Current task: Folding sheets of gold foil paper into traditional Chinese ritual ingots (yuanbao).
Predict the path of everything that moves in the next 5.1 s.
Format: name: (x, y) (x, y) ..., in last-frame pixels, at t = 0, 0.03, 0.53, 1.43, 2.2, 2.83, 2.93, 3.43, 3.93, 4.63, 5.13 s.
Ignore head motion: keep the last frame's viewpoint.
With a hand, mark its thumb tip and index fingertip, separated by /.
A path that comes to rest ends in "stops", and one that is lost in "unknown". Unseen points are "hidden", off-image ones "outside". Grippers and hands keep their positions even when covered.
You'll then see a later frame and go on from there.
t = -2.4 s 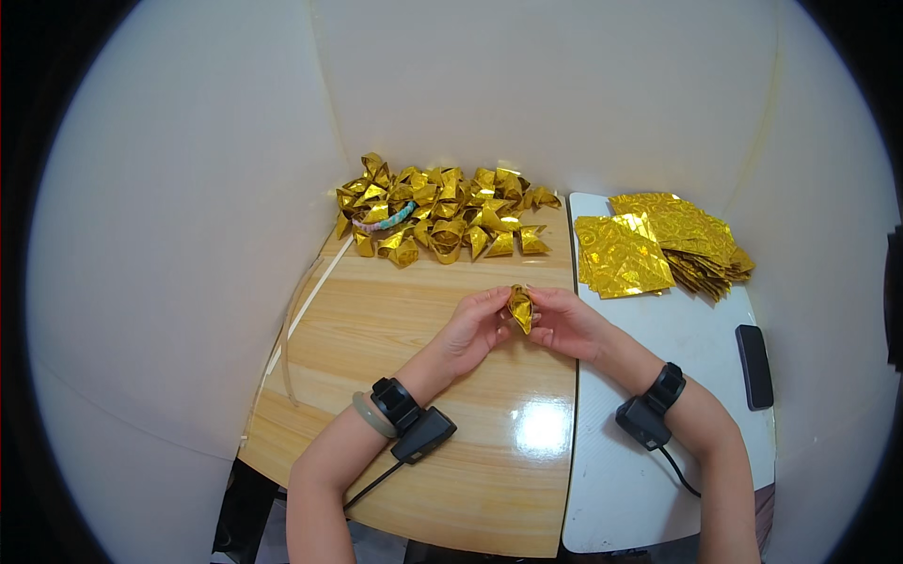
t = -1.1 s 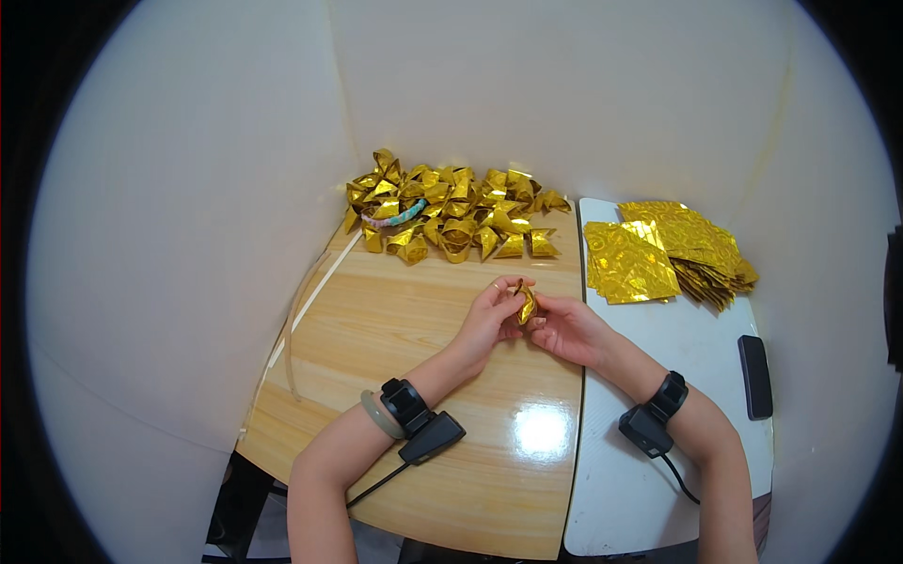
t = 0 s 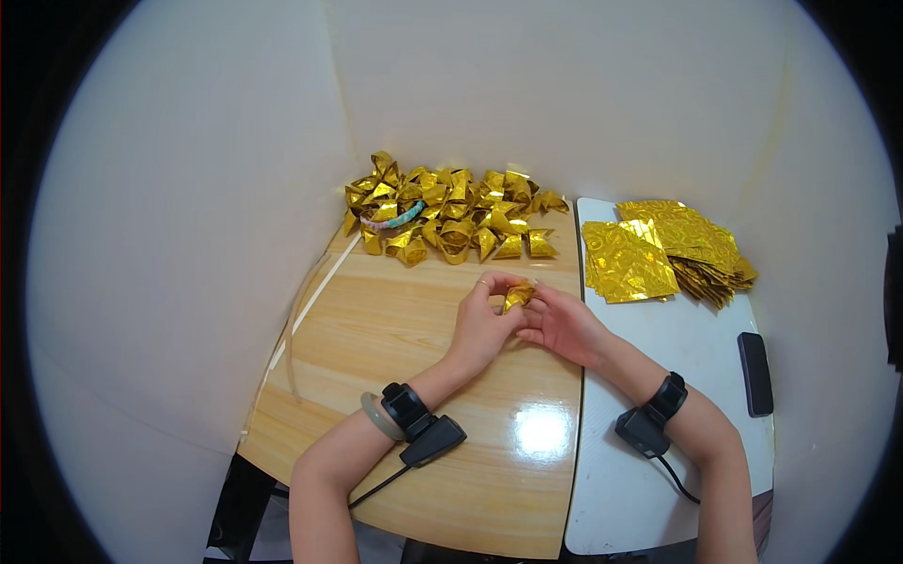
left hand: (516, 307)/(518, 280) (516, 307)/(518, 279) (521, 296)/(525, 281) (518, 299)/(527, 282) (508, 293)/(511, 290) (507, 295)/(500, 281) (507, 293)/(502, 280) (523, 303)/(525, 289) (512, 300)/(512, 294) (522, 310)/(522, 290) (519, 303)/(509, 291)
right hand: (539, 282)/(515, 290) (537, 283)/(514, 290) (558, 292)/(535, 284) (536, 290)/(523, 293) (534, 290)/(515, 296) (539, 285)/(519, 279) (536, 288)/(517, 281) (543, 289)/(521, 280) (533, 297)/(523, 285) (533, 305)/(527, 285) (531, 312)/(526, 289)

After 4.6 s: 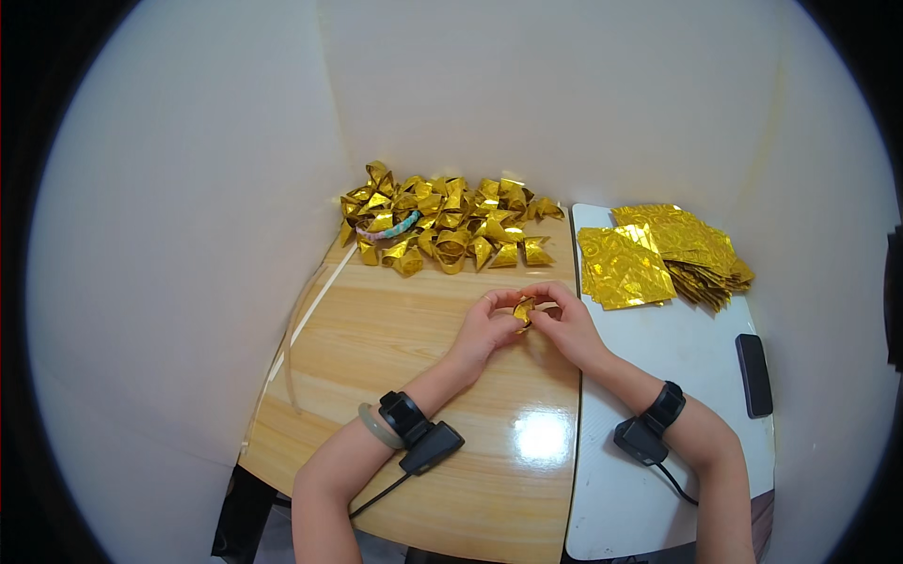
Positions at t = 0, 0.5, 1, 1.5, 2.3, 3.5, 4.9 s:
folded gold foil ingot: (523, 313) (518, 314) (524, 311) (523, 315) (528, 298) (645, 171) (426, 279)
gold foil paper sheet: (626, 266) (626, 266) (626, 266) (626, 266) (626, 266) (626, 266) (642, 239)
left hand: (519, 319)/(519, 298) (515, 311)/(506, 299) (516, 309)/(515, 291) (509, 300)/(509, 297) (513, 308)/(510, 289) (511, 318)/(516, 309) (488, 294)/(495, 291)
right hand: (530, 313)/(524, 293) (528, 320)/(522, 297) (536, 300)/(521, 290) (533, 302)/(513, 298) (550, 276)/(523, 282) (642, 173)/(648, 146) (631, 276)/(638, 276)

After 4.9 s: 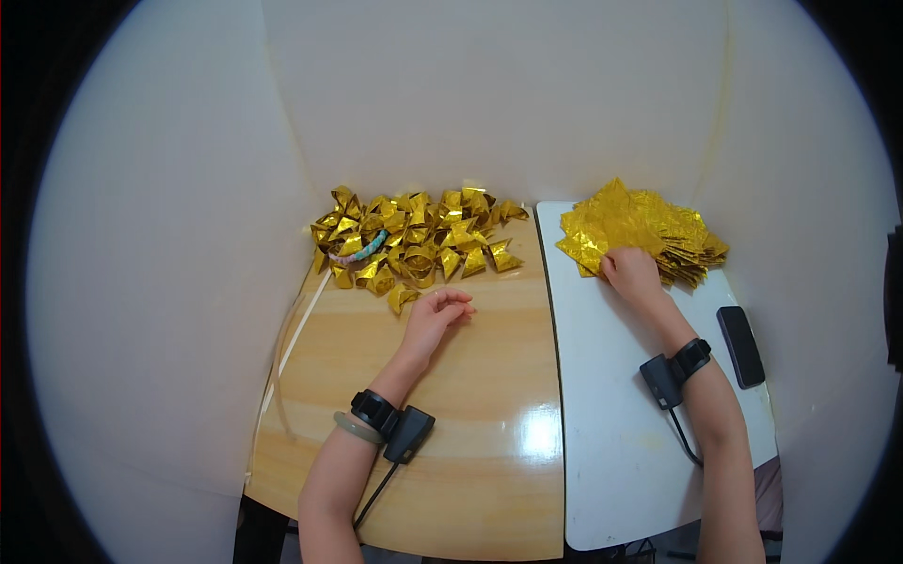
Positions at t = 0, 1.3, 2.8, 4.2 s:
gold foil paper sheet: (610, 228) (508, 309) (479, 328) (482, 326)
left hand: (461, 304)/(468, 300) (436, 305)/(433, 278) (448, 322)/(448, 324) (477, 371)/(487, 336)
right hand: (603, 266)/(610, 265) (537, 255)/(538, 261) (509, 321)/(509, 284) (519, 320)/(512, 298)

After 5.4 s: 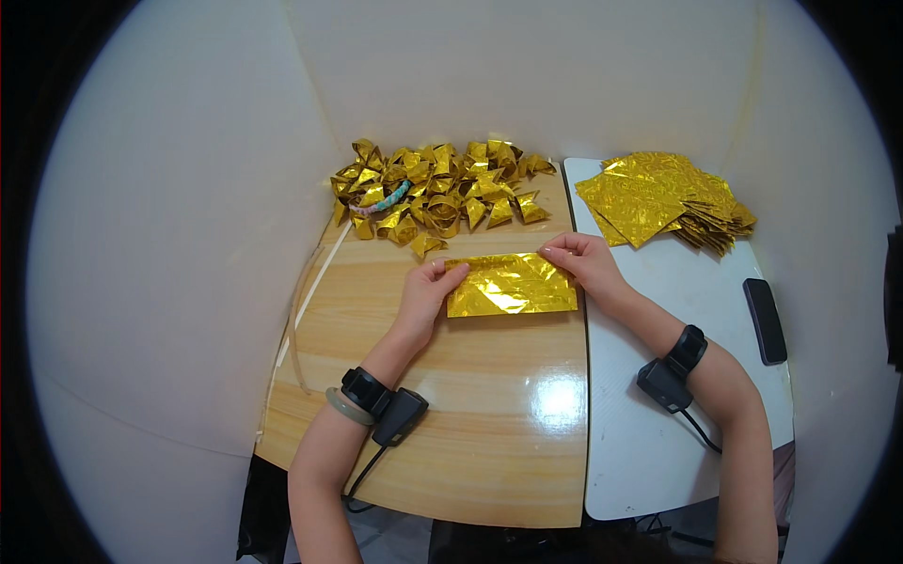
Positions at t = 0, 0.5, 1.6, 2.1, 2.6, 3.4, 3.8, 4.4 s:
gold foil paper sheet: (511, 283) (502, 257) (502, 285) (514, 299) (514, 293) (520, 305) (510, 302) (513, 300)
left hand: (468, 270)/(468, 274) (447, 259)/(455, 254) (484, 307)/(489, 298) (482, 308)/(485, 293) (478, 305)/(483, 302) (482, 316)/(490, 314) (485, 321)/(491, 317) (483, 325)/(511, 321)
right hand: (543, 252)/(538, 252) (552, 258)/(548, 239) (533, 316)/(524, 296) (524, 368)/(495, 343) (566, 321)/(533, 284) (574, 308)/(544, 302) (546, 310)/(542, 296) (542, 290)/(537, 267)

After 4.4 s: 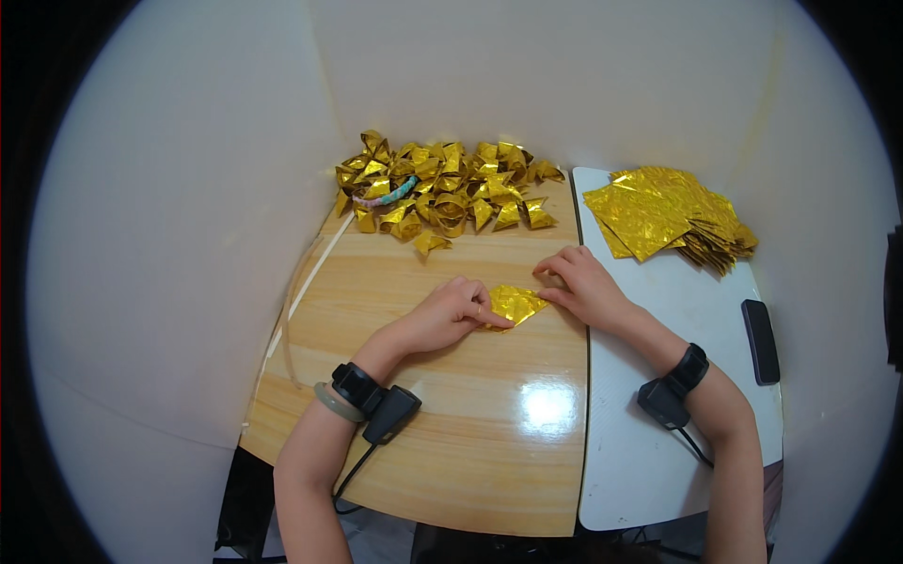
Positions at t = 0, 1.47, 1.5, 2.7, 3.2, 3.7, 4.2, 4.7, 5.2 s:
gold foil paper sheet: (514, 305) (490, 311) (490, 310) (511, 324) (511, 323) (508, 319) (506, 314) (508, 313) (514, 319)
left hand: (482, 328)/(510, 326) (464, 308)/(463, 292) (471, 305)/(469, 285) (480, 333)/(493, 313) (477, 333)/(500, 317) (477, 332)/(492, 315) (486, 331)/(495, 317) (476, 332)/(483, 317) (496, 347)/(501, 322)
right hand: (543, 296)/(540, 273) (520, 355)/(504, 292) (519, 354)/(504, 292) (543, 311)/(527, 310) (536, 324)/(514, 304) (539, 325)/(527, 320) (536, 333)/(520, 322) (537, 338)/(535, 308) (526, 348)/(522, 319)

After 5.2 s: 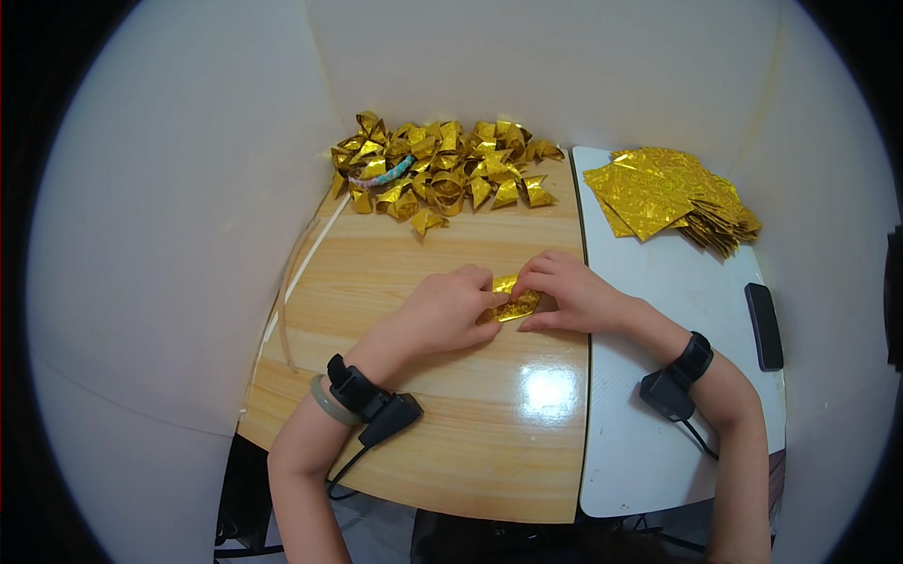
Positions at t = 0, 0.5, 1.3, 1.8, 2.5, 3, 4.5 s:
gold foil paper sheet: (512, 299) (507, 299) (506, 297) (508, 287) (508, 287) (514, 292) (493, 296)
left hand: (495, 327)/(499, 302) (491, 330)/(490, 309) (485, 323)/(490, 301) (485, 299)/(481, 293) (477, 288)/(489, 279) (493, 299)/(502, 289) (481, 313)/(493, 301)
right hand: (525, 328)/(521, 298) (522, 327)/(522, 299) (523, 320)/(530, 293) (533, 288)/(535, 278) (528, 285)/(524, 269) (520, 295)/(520, 272) (531, 343)/(506, 301)

